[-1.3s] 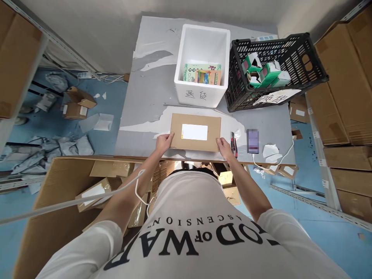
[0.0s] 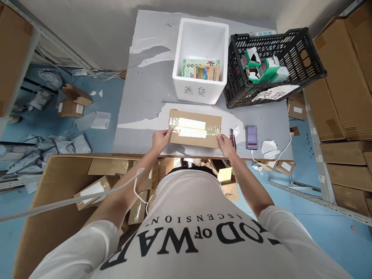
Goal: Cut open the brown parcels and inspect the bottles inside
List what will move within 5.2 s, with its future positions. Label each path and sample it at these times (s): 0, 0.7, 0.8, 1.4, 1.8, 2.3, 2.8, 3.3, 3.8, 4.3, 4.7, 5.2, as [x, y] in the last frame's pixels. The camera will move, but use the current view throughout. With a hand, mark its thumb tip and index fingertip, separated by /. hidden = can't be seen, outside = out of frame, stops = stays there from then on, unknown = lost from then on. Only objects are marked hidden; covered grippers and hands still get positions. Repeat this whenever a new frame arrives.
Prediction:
red and black utility knife: [233, 139] [232, 134] [233, 135] [190, 122] [184, 125] [232, 130] [229, 133] [229, 137] [231, 141] [232, 157] [232, 147] [229, 131]
left hand: [172, 130]/[171, 136] [171, 131]/[170, 135] [170, 131]/[170, 134] [182, 145]/[184, 137] [182, 145]/[184, 137] [182, 144]/[184, 137] [197, 148]/[192, 122] unknown
right hand: [217, 135]/[220, 142] [228, 132]/[222, 135] [229, 136]/[229, 137] [203, 130]/[195, 122] [194, 128]/[178, 126] [247, 135]/[227, 130] [230, 141]/[229, 131] [229, 143]/[228, 134] [233, 149]/[228, 139] [234, 163]/[230, 154] [231, 151]/[230, 149] [229, 131]/[229, 134]

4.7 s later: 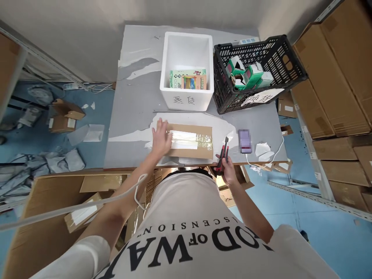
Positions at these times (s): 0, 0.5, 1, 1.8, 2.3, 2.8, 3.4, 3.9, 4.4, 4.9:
brown cardboard parcel: [187, 141] [187, 135] [188, 138] [189, 137] [188, 135] [179, 134] stops
red and black utility knife: [223, 154] [218, 138] [203, 112] [208, 165] [214, 147] [203, 125] [210, 143] [210, 147] [215, 161] [216, 146]
left hand: [174, 134]/[167, 120] [160, 133]/[162, 127] [171, 163]/[171, 158] [174, 111]/[176, 108] [165, 118]/[168, 119] [155, 142]/[152, 136] [182, 153]/[175, 130] [182, 150]/[174, 131] [182, 150]/[174, 130] [178, 155]/[178, 141]
right hand: [223, 158]/[223, 156] [220, 138]/[220, 140] [204, 112]/[207, 113] [212, 165]/[210, 163] [219, 144]/[217, 144] [210, 122]/[211, 124] [211, 149]/[214, 136] [218, 155]/[215, 143] [222, 165]/[222, 153] [218, 154]/[221, 145]

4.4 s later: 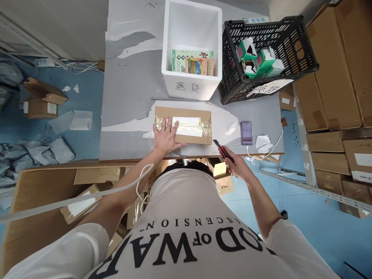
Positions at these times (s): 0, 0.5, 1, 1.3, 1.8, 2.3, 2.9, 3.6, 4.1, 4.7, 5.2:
red and black utility knife: [224, 154] [220, 138] [221, 148] stops
left hand: [187, 142]/[178, 121] [182, 147]/[182, 133] [184, 154]/[182, 136] [183, 154]/[182, 136] [165, 144]/[162, 116] [168, 144]/[169, 130] [167, 126]/[168, 123] [179, 139]/[181, 129] [177, 135]/[174, 116] [166, 144]/[166, 109] [171, 144]/[169, 113]
right hand: [228, 158]/[227, 146] [220, 146]/[223, 137] [193, 130]/[188, 115] [196, 97]/[205, 96] [192, 135]/[189, 120] [189, 134]/[192, 114] [192, 142]/[198, 137] [196, 136]/[195, 137] [203, 137]/[201, 119] [211, 142]/[203, 111] [203, 136]/[200, 112]

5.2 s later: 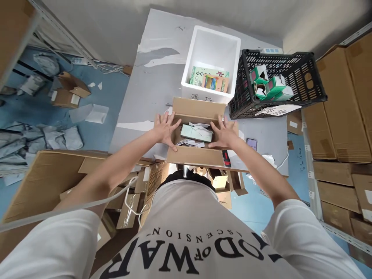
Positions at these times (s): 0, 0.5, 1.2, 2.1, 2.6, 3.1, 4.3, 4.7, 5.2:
crumpled white packing paper: [191, 143] [195, 144] [200, 138] [191, 143] [192, 143] [199, 132] [149, 133] [152, 137] [152, 137]
left hand: [178, 147]/[181, 119] [192, 151]/[187, 140] [199, 152]/[192, 141] [184, 145]/[186, 142] unknown
right hand: [210, 145]/[210, 122] [203, 137]/[197, 128] [209, 145]/[205, 145] [194, 144]/[188, 143] [188, 145]/[186, 145] [191, 130]/[192, 128] [146, 132]/[143, 127] [215, 136]/[203, 132] [193, 136]/[186, 128]

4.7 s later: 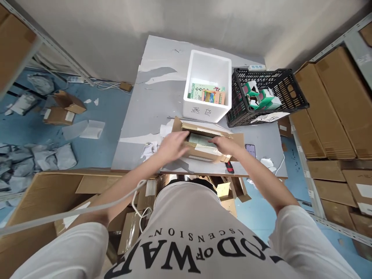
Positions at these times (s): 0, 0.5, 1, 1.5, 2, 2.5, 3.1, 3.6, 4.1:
brown cardboard parcel: [205, 143] [205, 147] [203, 142] [202, 133] [206, 131] [208, 128] stops
green and white product box: [203, 142] [193, 142] [191, 138] [227, 125] [216, 159] [210, 161] [211, 159] [212, 158] [210, 161]
left hand: [183, 147]/[185, 132] [194, 169]/[200, 157] [198, 165]/[201, 149] [202, 152]/[201, 137] [200, 149]/[199, 134] [209, 157]/[211, 151] [209, 165]/[212, 168] [214, 167]/[209, 153] [213, 170]/[209, 154]
right hand: [219, 145]/[207, 142] [197, 147]/[189, 139] [191, 143]/[187, 134] [227, 137]/[237, 128] [215, 167]/[221, 158] [210, 170]/[209, 160] [216, 167]/[211, 169] [217, 169]/[214, 163] [212, 165]/[211, 157]

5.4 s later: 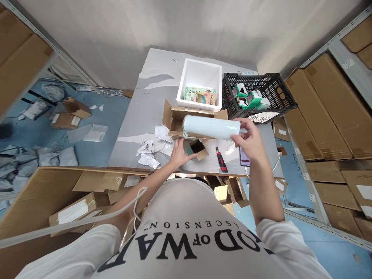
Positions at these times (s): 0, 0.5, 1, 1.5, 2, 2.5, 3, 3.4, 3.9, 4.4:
light blue bottle: [212, 128] [201, 128] [200, 130] [208, 136] [209, 139] [208, 139] [214, 141] [209, 139] [212, 135] [207, 140]
left hand: [196, 155]/[186, 138] [204, 157]/[196, 135] [201, 157]/[191, 138] [190, 156]/[201, 150] [201, 163]/[199, 152] [206, 163]/[192, 149] [199, 158]/[203, 155] [205, 164]/[194, 151] [202, 165]/[192, 147] [196, 157]/[194, 145]
right hand: [229, 136]/[233, 122] [209, 148]/[207, 145] [213, 136]/[216, 123] [224, 118]/[221, 113] [224, 120]/[219, 112] [218, 121]/[219, 116] [231, 122]/[224, 117] [223, 129]/[222, 119] [224, 125]/[228, 119] [213, 138]/[219, 130]

